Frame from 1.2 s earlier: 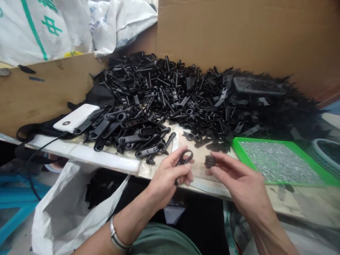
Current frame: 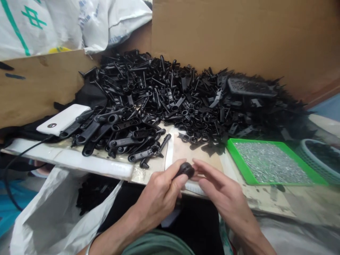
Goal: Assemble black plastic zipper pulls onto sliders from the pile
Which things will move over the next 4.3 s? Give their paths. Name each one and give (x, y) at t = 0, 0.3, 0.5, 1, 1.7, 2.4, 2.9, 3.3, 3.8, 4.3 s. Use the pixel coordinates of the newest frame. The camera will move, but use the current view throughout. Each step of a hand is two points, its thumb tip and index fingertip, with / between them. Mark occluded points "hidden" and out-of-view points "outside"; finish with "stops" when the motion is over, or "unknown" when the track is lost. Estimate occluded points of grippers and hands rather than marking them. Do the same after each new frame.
black plastic pull with ring end: hidden hidden hidden hidden hidden (201, 160) (181, 162) (183, 167) (187, 170) (189, 172)
small round black plastic insert: hidden hidden hidden hidden hidden hidden (196, 139) (204, 160) (205, 163) (193, 158)
left hand: (186, 176)/(192, 164) (186, 179)/(189, 161) (183, 177)/(189, 154) (125, 115)/(126, 102) (131, 121)/(133, 108) (193, 164)/(199, 153) (184, 155)/(190, 150) (185, 160)/(189, 153) (193, 167)/(194, 155) (198, 171)/(196, 151)
right hand: (196, 180)/(188, 165) (190, 173)/(180, 185) (190, 169)/(179, 174) (214, 142)/(209, 140) (181, 115)/(179, 116) (204, 151)/(196, 156) (196, 140)/(193, 137) (209, 163)/(206, 157) (206, 165)/(199, 161) (195, 161)/(191, 154)

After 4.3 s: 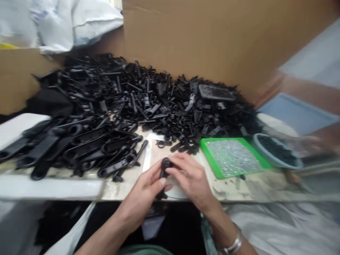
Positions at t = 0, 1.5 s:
left hand: (171, 176)/(170, 155) (106, 135)/(108, 115)
right hand: (169, 166)/(165, 160) (188, 141)/(186, 137)

